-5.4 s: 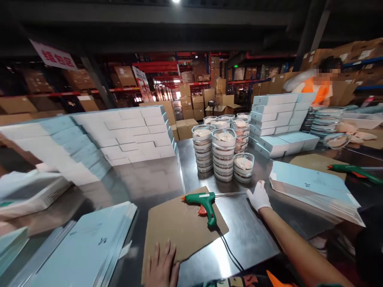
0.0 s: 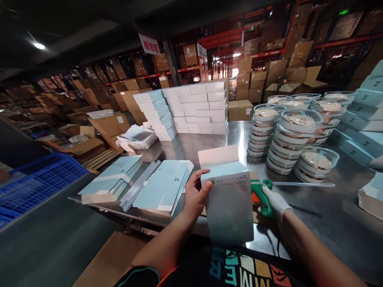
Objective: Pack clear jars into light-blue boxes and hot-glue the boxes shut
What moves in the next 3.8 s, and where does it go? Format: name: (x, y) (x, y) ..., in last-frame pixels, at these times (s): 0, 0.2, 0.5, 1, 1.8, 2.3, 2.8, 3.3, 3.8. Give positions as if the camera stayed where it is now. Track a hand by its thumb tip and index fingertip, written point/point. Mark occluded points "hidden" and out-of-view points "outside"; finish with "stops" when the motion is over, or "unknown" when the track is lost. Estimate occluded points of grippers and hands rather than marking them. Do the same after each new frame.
green hot glue gun: (262, 196) (262, 200) (265, 217) stops
light-blue box: (229, 201) (228, 202) (237, 204) (234, 202) (233, 160) (329, 178) (284, 171) (239, 196) (224, 201)
clear jar: (317, 159) (317, 159) (317, 159) (317, 159) (328, 170) (348, 169) outside (267, 175) hidden
left hand: (211, 182)/(208, 172) (214, 182)/(211, 173) (224, 190)/(221, 183) (229, 193)/(230, 190) (226, 183)/(223, 174) (287, 196)/(294, 183) (253, 196)/(247, 171) (225, 223)/(217, 200) (215, 212)/(211, 193)
right hand: (261, 180)/(259, 193) (264, 176)/(261, 181) (247, 180)/(244, 166) (250, 195)/(244, 189) (330, 173)/(322, 169) unknown

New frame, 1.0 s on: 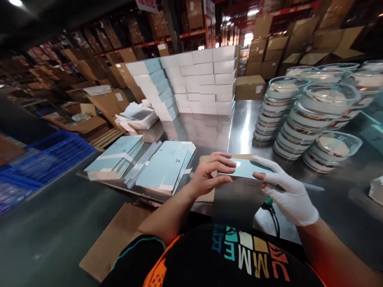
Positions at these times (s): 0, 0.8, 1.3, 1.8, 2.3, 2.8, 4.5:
light-blue box: (238, 190) (238, 143) (358, 168) (297, 157) (242, 180) (226, 186) (225, 183)
clear jar: (335, 146) (347, 158) (381, 158) outside (282, 163) hidden hidden
left hand: (233, 181)/(233, 176) (229, 168)/(226, 158) (299, 185)/(307, 172) (258, 182)/(253, 156) (226, 205)/(219, 182) (215, 196)/(212, 177) (220, 183)/(214, 172)
right hand: (256, 183)/(249, 176) (349, 161)/(340, 156) unknown

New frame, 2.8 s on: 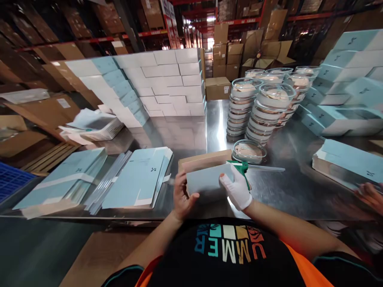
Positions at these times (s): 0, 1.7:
left hand: (198, 195)/(192, 177) (200, 181)/(194, 172)

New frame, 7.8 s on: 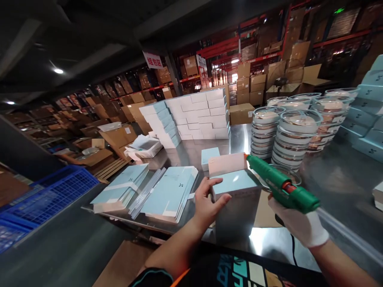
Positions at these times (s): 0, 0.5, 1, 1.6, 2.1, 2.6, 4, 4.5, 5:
green hot glue gun: hidden (280, 216) (277, 229) (277, 229) (277, 229) (277, 229) (272, 204) hidden hidden
light-blue box: (235, 199) (237, 211) (242, 212) (237, 213) (215, 158) (249, 207) (219, 199) (226, 198) (231, 198)
clear jar: (287, 175) (287, 175) (287, 175) (287, 175) (282, 181) (292, 204) hidden hidden hidden
left hand: (230, 194)/(222, 181) (221, 187)/(219, 179) (230, 195)/(222, 181) (241, 211)/(246, 187) (203, 181)/(189, 163) (227, 218)/(215, 192) (206, 194)/(203, 187) (224, 196)/(217, 186) (229, 198)/(220, 187)

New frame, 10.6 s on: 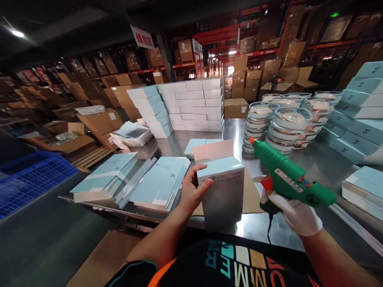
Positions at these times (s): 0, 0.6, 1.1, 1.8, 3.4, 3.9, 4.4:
green hot glue gun: hidden (268, 170) (257, 202) stops
light-blue box: (221, 190) (222, 187) (230, 193) (229, 200) (235, 190) (218, 191) (212, 193)
clear jar: (291, 120) (291, 120) (291, 120) (291, 120) (258, 171) hidden hidden
left hand: (212, 179)/(205, 167) (217, 182)/(209, 170) (219, 182)/(214, 171) (225, 190)/(226, 186) (219, 209)/(210, 187) (210, 201)/(202, 184) (206, 202)/(200, 189)

